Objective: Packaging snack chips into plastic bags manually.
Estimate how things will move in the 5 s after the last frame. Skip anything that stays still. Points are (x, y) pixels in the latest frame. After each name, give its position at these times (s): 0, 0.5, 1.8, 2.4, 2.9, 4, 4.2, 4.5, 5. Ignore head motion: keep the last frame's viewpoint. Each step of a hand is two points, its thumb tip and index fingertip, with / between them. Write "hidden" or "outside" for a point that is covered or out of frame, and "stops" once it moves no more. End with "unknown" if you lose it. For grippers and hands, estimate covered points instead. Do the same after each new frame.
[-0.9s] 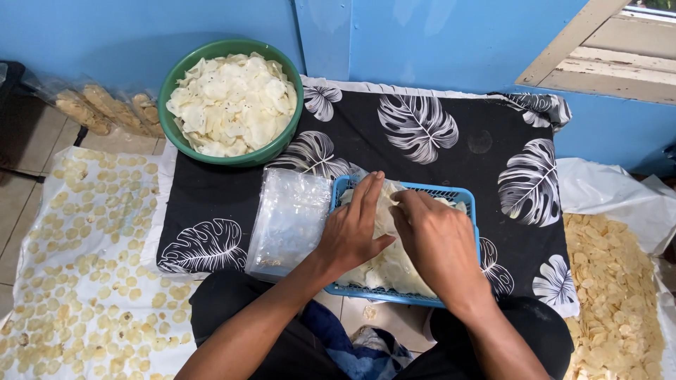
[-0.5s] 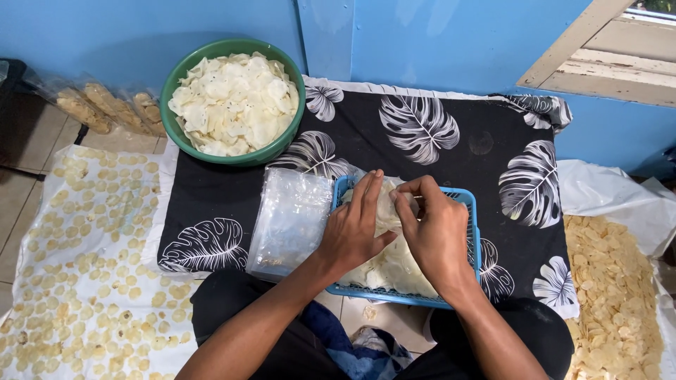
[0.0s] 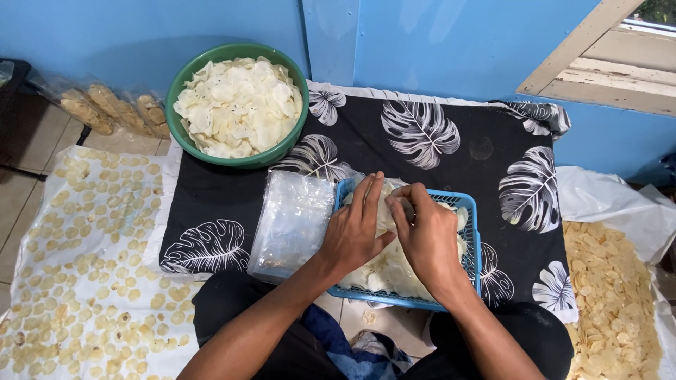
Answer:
clear plastic bag of white chips: (384, 215) (389, 217) (383, 215) (377, 203) (324, 164) (441, 188) (447, 183) (423, 197) (427, 198)
left hand: (392, 227)/(383, 173) (390, 228)/(382, 177) (387, 228)/(380, 172) (377, 215)/(367, 166) (359, 181)/(295, 136) (393, 217)/(354, 157) (379, 203)/(352, 163) (424, 251)/(395, 175) (408, 247)/(396, 193)
right hand: (392, 200)/(396, 198) (394, 199)/(396, 198) (397, 225)/(390, 226) (381, 222)/(377, 214) (405, 202)/(398, 186) (452, 176)/(465, 142) (509, 169)/(467, 136) (484, 186)/(436, 152) (506, 193)/(446, 152)

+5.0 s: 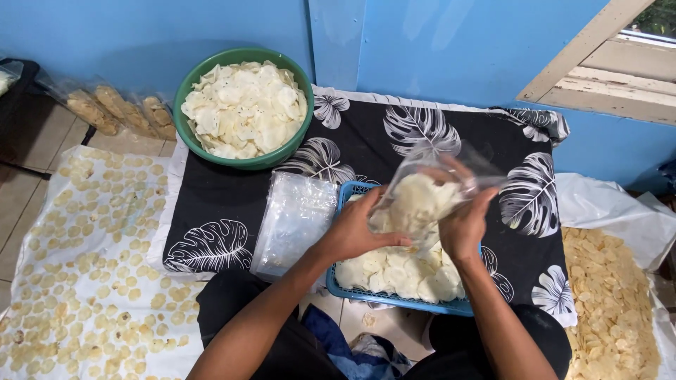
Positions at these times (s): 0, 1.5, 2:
clear plastic bag of white chips: (427, 198) (390, 202) (390, 198)
left hand: (407, 246)/(396, 193) (333, 165)/(346, 172) (331, 165)/(341, 177)
right hand: (503, 193)/(445, 154) (415, 266)/(401, 218) (418, 225)/(417, 206)

